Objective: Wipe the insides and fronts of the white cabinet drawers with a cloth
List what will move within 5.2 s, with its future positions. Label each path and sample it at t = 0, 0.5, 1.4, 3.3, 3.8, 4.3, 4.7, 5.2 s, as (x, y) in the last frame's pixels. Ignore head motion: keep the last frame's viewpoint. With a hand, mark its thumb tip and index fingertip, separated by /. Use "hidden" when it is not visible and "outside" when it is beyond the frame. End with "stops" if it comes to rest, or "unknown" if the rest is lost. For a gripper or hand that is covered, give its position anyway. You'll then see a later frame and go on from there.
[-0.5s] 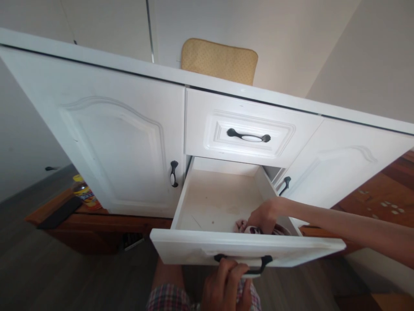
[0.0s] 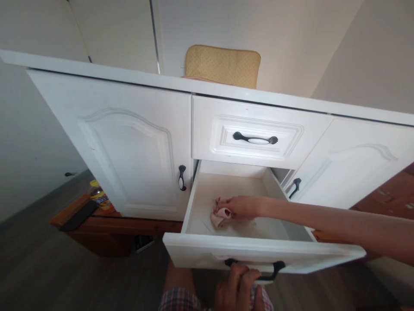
pink and white cloth: (221, 214) (205, 175) (216, 184) (259, 181) (214, 176) (239, 180) (268, 218) (297, 264)
white drawer with black handle: (254, 257) (253, 257) (256, 256) (255, 253) (254, 252) (250, 251) (253, 253) (246, 224)
right hand: (229, 219)/(218, 212) (210, 180)/(204, 178) (215, 180)/(213, 174) (251, 174)/(253, 183) (215, 175)/(209, 174) (247, 179)/(246, 181) (268, 223)/(272, 220) unknown

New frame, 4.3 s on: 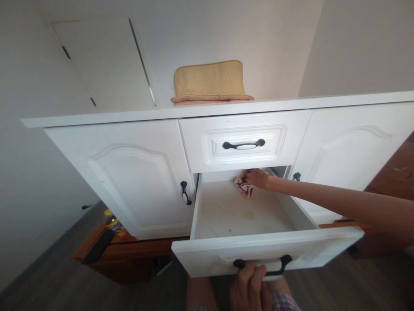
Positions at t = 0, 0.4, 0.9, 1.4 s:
pink and white cloth: (244, 184) (277, 218) (319, 263) (362, 308)
white drawer with black handle: (263, 255) (265, 256) (254, 227) (243, 190)
left hand: (257, 278)/(263, 267) (261, 281)/(264, 267) (253, 248)/(255, 231) (238, 209)/(243, 192)
right hand: (251, 181)/(251, 184) (277, 224)/(280, 219) unknown

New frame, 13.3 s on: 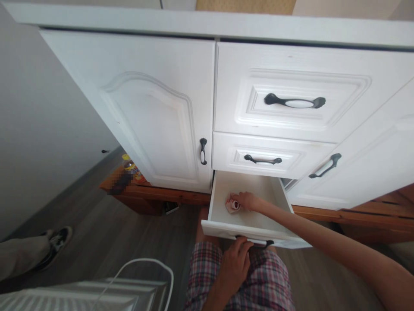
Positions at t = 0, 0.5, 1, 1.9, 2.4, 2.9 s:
pink and white cloth: (233, 204) hidden hidden hidden hidden (245, 223)

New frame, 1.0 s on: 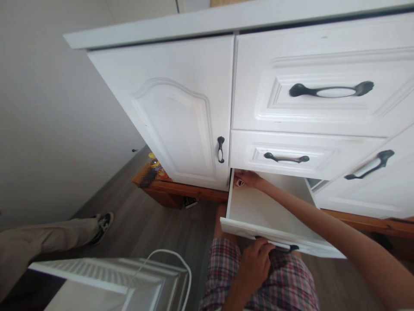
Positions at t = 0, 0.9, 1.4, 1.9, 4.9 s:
pink and white cloth: hidden hidden hidden (265, 224) (292, 223)

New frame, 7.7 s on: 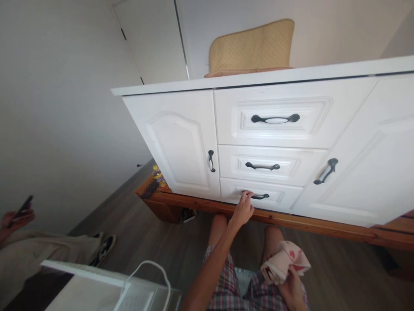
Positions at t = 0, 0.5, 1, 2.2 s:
pink and white cloth: (285, 263) (279, 258) (279, 254) hidden
left hand: (250, 206)/(255, 194) (255, 182)/(261, 171) (258, 179)/(263, 166) (258, 181)/(263, 166)

